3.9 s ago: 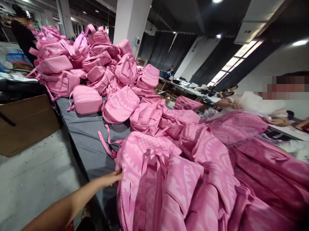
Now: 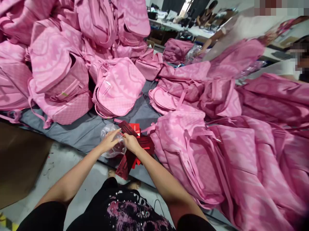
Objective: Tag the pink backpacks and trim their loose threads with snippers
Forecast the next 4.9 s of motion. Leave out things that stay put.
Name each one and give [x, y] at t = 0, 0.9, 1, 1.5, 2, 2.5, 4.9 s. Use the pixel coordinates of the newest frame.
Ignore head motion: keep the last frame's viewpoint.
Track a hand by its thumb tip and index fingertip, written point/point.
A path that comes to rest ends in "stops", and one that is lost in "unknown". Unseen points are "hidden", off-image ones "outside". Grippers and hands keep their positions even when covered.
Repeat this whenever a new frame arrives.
clear plastic bag: [112, 141] [93, 125] stops
bundle of shiny red hang tags: [135, 148] [133, 135] [133, 139] [133, 138] [131, 136] [134, 138] [134, 138]
single red hang tag: hidden hidden hidden hidden [119, 140] [142, 176] hidden
left hand: [119, 138]/[122, 130] [87, 129]/[90, 118] [100, 129]/[103, 119] [134, 137]/[132, 136] [122, 134]/[123, 134] [145, 171]/[146, 173] [178, 187]/[174, 185]
right hand: [123, 138]/[122, 138] [133, 126]/[132, 129] [135, 127]/[134, 128] [133, 130]/[133, 133] [137, 129]/[138, 129] [154, 170]/[151, 172] [193, 187]/[191, 186]

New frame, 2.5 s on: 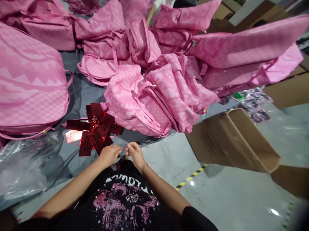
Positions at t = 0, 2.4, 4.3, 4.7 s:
single red hang tag: [121, 157] hidden [147, 151] [149, 146]
left hand: [120, 151]/[123, 151] [149, 138]/[146, 138] unknown
right hand: [126, 145]/[126, 148] [156, 130]/[155, 130] [153, 138]/[150, 139] [153, 137]/[152, 138]

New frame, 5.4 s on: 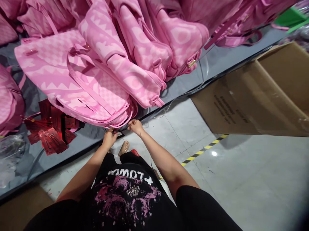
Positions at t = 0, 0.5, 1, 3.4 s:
left hand: [117, 133]/[117, 128] [119, 133]/[123, 131] [124, 133]/[128, 132] [127, 129]/[128, 129]

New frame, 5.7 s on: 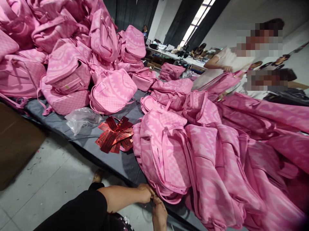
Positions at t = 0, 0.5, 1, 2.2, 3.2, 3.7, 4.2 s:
single red hang tag: hidden hidden hidden [85, 143] hidden hidden [132, 193]

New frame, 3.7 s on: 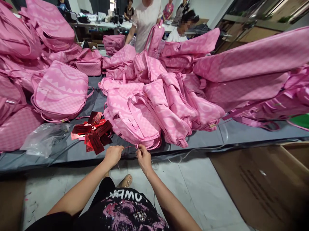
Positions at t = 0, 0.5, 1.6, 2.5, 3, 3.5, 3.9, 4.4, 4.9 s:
single red hang tag: hidden [128, 163] hidden hidden hidden [131, 157] [132, 158] [132, 156] hidden
left hand: [121, 150]/[124, 149] [135, 154]/[135, 148] [136, 154]/[138, 154] [133, 153]/[133, 155] [132, 152]/[131, 155] [130, 149]/[131, 151] stops
right hand: [139, 150]/[137, 146] [140, 153]/[140, 154] [136, 146]/[137, 149] [134, 148]/[135, 151] stops

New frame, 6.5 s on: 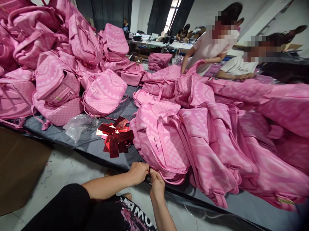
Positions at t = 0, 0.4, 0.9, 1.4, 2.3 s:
bundle of shiny red hang tags: [116, 135] [116, 135] [116, 130] [116, 125] [134, 144]
single red hang tag: hidden hidden hidden [107, 139] [179, 194]
left hand: [147, 171]/[148, 173] [129, 148]/[131, 147] [116, 137]/[117, 138] [110, 134]/[109, 137] [192, 184]/[194, 183]
right hand: [151, 170]/[150, 171] [150, 172]/[149, 172] [123, 137]/[123, 138] [129, 130]/[128, 130] [221, 199]/[215, 194]

